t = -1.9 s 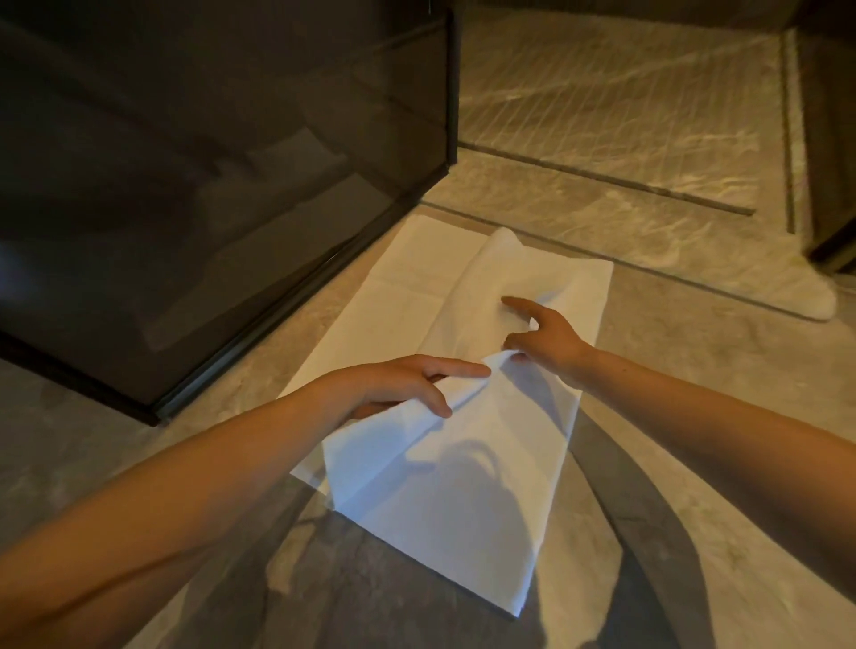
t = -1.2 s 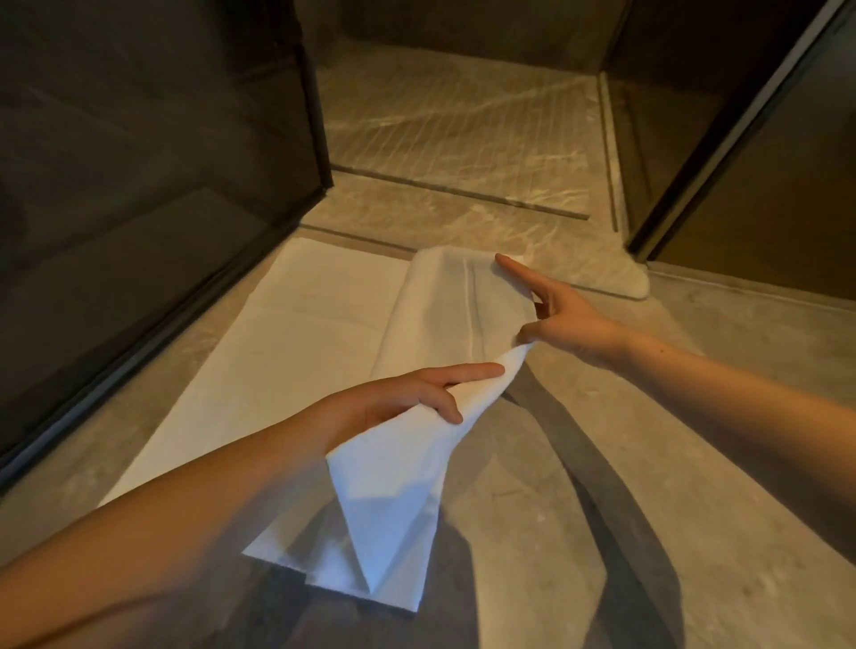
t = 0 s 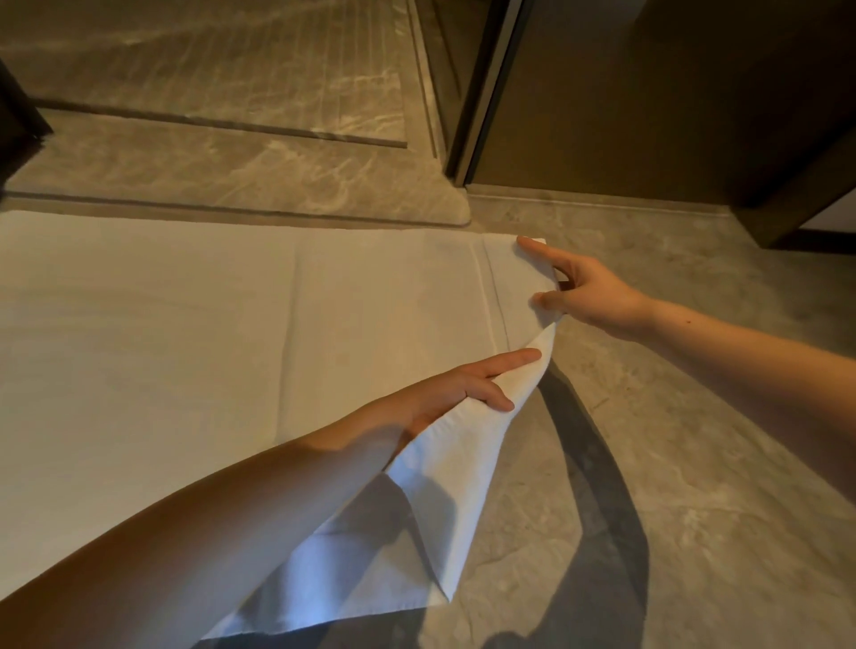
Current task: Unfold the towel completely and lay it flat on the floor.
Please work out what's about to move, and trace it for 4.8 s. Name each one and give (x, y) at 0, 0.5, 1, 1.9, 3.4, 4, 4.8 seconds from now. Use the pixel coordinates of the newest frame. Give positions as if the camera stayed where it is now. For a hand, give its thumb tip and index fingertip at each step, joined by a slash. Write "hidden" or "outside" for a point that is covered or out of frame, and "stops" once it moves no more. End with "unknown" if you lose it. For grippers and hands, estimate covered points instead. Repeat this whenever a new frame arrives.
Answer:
white towel: (221, 395) (218, 384) (211, 382) (227, 385) (218, 384) (224, 382) (236, 379)
left hand: (513, 405)/(546, 353) (487, 416)/(505, 367) (417, 392)/(432, 356) (418, 389)/(432, 354) (419, 391)/(430, 353) (419, 390)/(432, 353) (407, 423)/(420, 381)
right hand: (527, 297)/(515, 241) (528, 322)/(507, 273) (524, 325)/(524, 289) (513, 293)/(519, 270) (446, 326)/(428, 295) (482, 292)/(492, 256) (453, 423)/(453, 384)

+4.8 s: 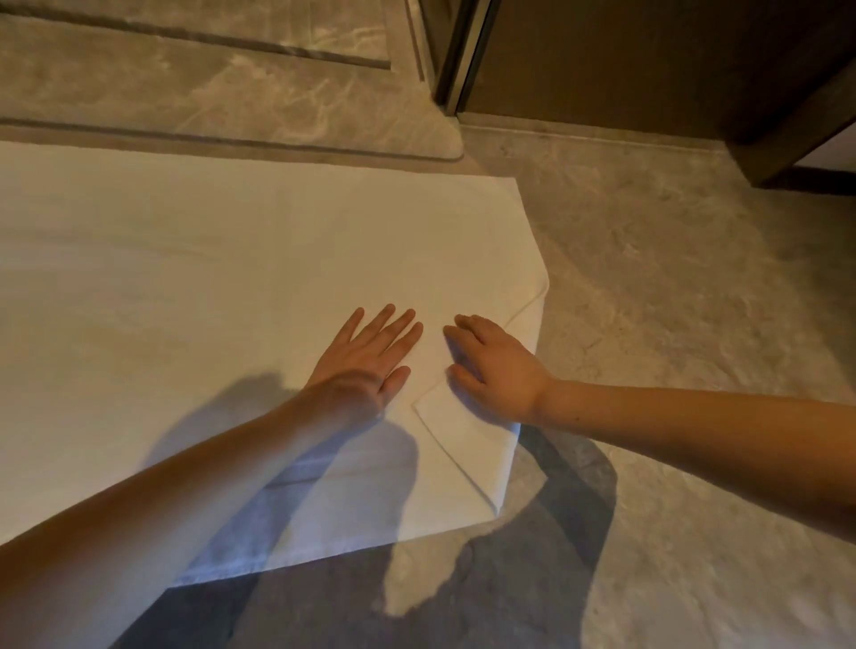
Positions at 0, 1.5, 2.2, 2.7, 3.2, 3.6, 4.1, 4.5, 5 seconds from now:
white towel: (221, 328) (277, 324) stops
left hand: (406, 368)/(416, 326) (313, 339)/(315, 303) (42, 288)/(25, 239) (63, 205)/(60, 163) outside outside outside outside outside
right hand: (452, 366)/(450, 328) (404, 322)/(389, 286) (139, 248)/(154, 204) (80, 196)/(85, 157) (190, 197)/(199, 158) (246, 197)/(260, 162) (91, 262)/(101, 216) (279, 261)/(302, 227) (90, 354)/(107, 301)

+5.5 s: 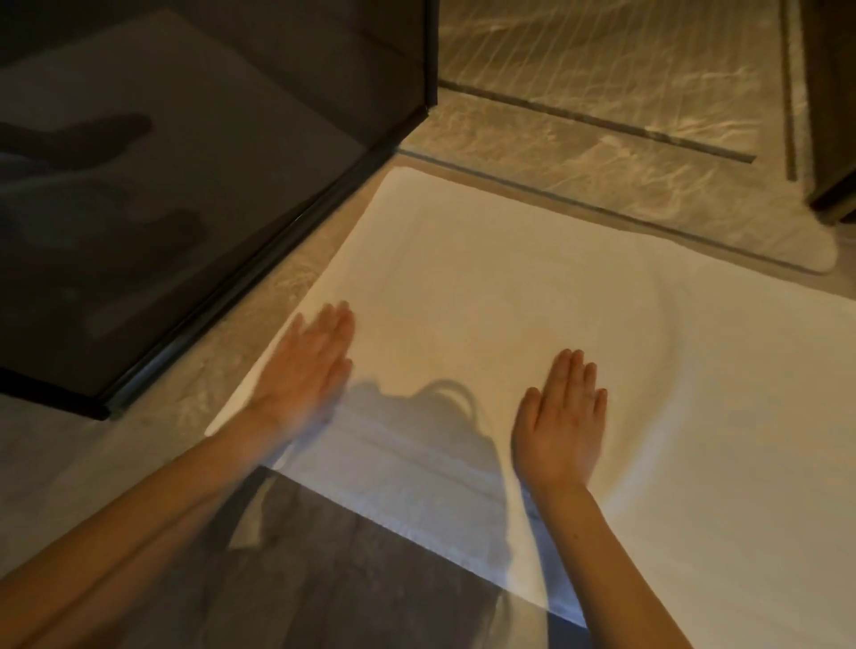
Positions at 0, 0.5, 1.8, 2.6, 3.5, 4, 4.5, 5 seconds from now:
left hand: (348, 355)/(349, 311) (411, 424)/(419, 378) (556, 392)/(572, 355) (608, 332)/(614, 295) (620, 301)/(624, 265) (617, 304)/(623, 269) (663, 453)/(689, 415) (722, 545)/(751, 500)
right hand: (541, 392)/(571, 359) (512, 454)/(538, 412) (730, 452)/(765, 420) (715, 370)/(739, 339) (667, 292)/(682, 261) (805, 333)/(834, 308) (726, 464)/(753, 428) (817, 538)/outside

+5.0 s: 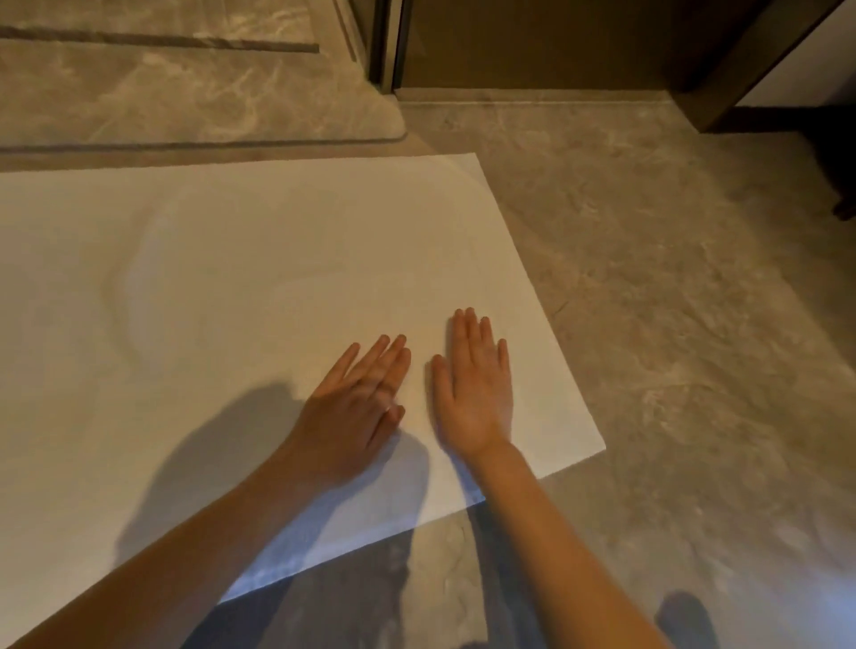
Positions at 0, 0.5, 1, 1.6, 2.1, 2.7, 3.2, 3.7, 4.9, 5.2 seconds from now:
left hand: (395, 404)/(402, 354) (403, 415)/(405, 363) (365, 261)/(360, 217) (356, 260)/(349, 218) (355, 259)/(350, 221) (155, 281)/(129, 238) (104, 255)/(91, 211) (177, 218)/(175, 183) (116, 360)/(108, 311) (102, 375)/(88, 327)
right hand: (446, 354)/(468, 316) (539, 391)/(558, 356) (377, 268)/(384, 232) (418, 222)/(423, 191) (455, 187)/(473, 164) (360, 267)/(375, 232) (203, 243)/(204, 203) (211, 240)/(220, 198) (164, 292)/(176, 248) (297, 329)/(315, 285)

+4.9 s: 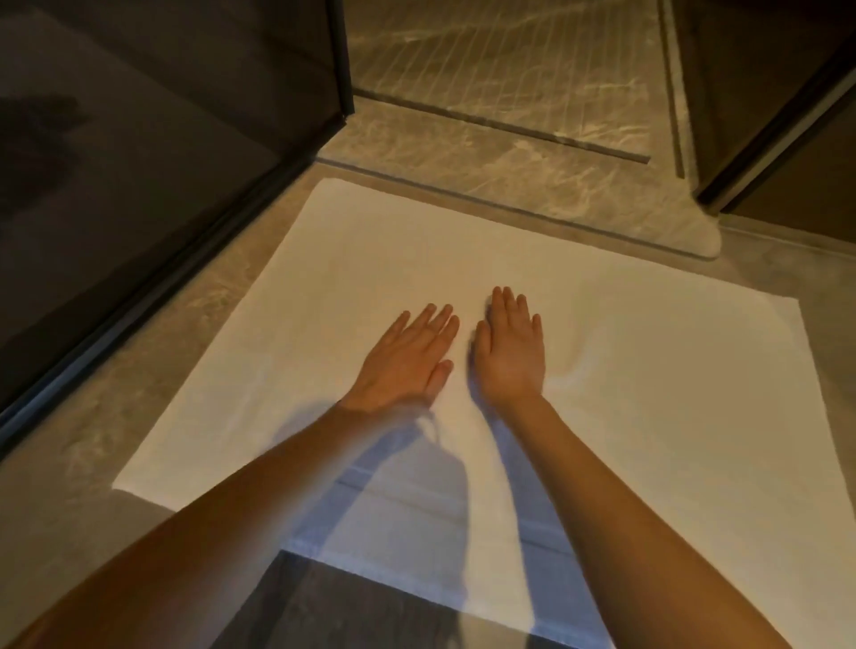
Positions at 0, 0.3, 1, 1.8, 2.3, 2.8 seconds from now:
left hand: (444, 358)/(448, 318) (427, 363)/(424, 322) (494, 492)/(504, 439) (505, 385)/(503, 343) (444, 421)/(440, 373) (477, 439)/(481, 394)
right hand: (489, 321)/(505, 290) (573, 396)/(599, 364) (545, 472)/(572, 435) (702, 370)/(720, 348) (673, 443)/(698, 413) (530, 440)/(542, 401)

